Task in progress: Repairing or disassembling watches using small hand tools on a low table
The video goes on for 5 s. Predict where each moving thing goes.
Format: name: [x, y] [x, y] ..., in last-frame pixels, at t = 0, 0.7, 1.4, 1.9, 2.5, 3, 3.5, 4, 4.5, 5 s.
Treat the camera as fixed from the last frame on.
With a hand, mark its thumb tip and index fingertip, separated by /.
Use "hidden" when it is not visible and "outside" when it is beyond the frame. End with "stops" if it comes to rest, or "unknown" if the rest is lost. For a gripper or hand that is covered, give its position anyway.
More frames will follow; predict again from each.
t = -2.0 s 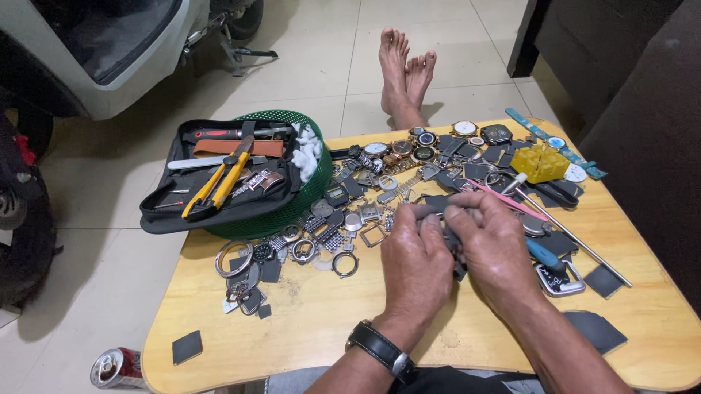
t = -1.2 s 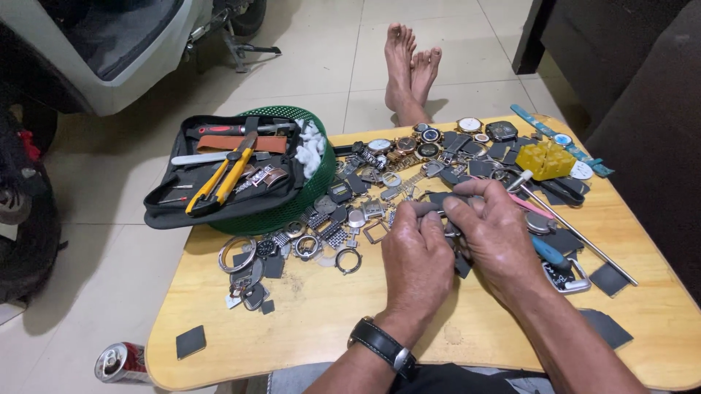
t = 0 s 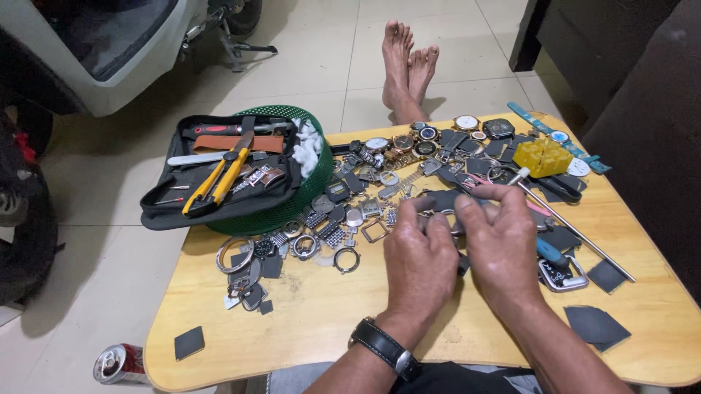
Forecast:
small folded piece of dark sandpaper: [455, 200] [448, 202] [452, 202] [439, 199] [463, 206] [447, 208] [457, 218] [456, 205] [449, 213] [451, 222]
left hand: [436, 217]/[443, 204] [437, 215]/[447, 214] [428, 214]/[437, 211] [430, 212]/[437, 208] [424, 213]/[434, 212] [431, 210]/[440, 209] [440, 209]/[448, 208] [432, 213]/[441, 211] [434, 215]/[441, 219] [429, 210]/[437, 212]
right hand: [464, 200]/[473, 189] [449, 203]/[461, 189] [456, 196]/[463, 188] [444, 200]/[451, 193] [456, 215]/[476, 185] [450, 200]/[452, 191] [454, 202]/[463, 189] [455, 201]/[470, 188] [449, 197]/[458, 180] [451, 209]/[458, 200]

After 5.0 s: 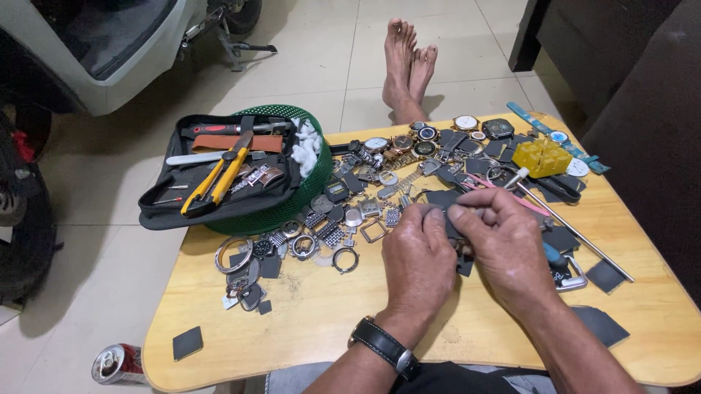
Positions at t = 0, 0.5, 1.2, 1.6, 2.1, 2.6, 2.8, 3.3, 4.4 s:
silver metal watch case: [451, 231] [455, 223] [451, 217] [447, 219] [443, 217] [442, 218] [443, 217] [439, 216] [447, 218]
small folded piece of dark sandpaper: [452, 223] [456, 211] [456, 202] [462, 215] [455, 219] [450, 219] [453, 213] [449, 222] [455, 207]
right hand: [453, 210]/[459, 201] [458, 199]/[462, 189] [455, 198]/[474, 196] [458, 190]/[475, 189] [451, 198]/[459, 190] [446, 202]/[447, 199] [449, 194]/[453, 186] [448, 205]/[460, 188] [462, 187]/[469, 181]

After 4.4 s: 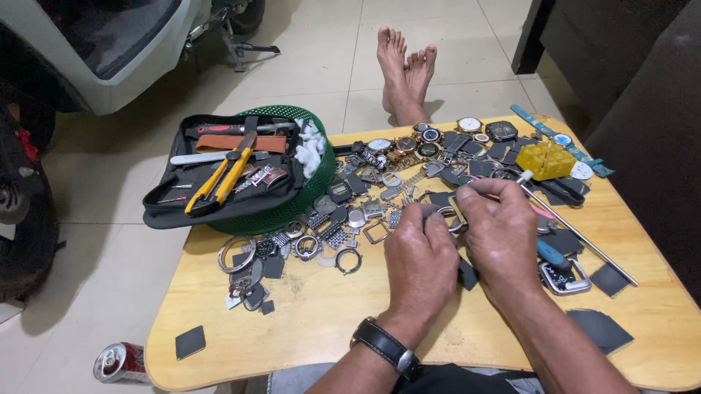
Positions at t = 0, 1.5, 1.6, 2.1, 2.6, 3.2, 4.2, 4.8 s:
small folded piece of dark sandpaper: [458, 209] [457, 214] [457, 205] [446, 214] [442, 206] [451, 203] [446, 208] [449, 201]
left hand: [430, 217]/[441, 210] [429, 197]/[441, 225] [437, 200]/[451, 228] [418, 203]/[435, 221] [431, 207]/[438, 227] [443, 214]/[454, 226] [434, 208]/[438, 222] [434, 210]/[440, 217]
right hand: [465, 189]/[472, 183] [455, 199]/[467, 189] [456, 190]/[469, 183] [446, 206]/[457, 191] [445, 196]/[452, 188] [450, 192]/[459, 186] [445, 203]/[457, 189] [451, 199]/[459, 190]

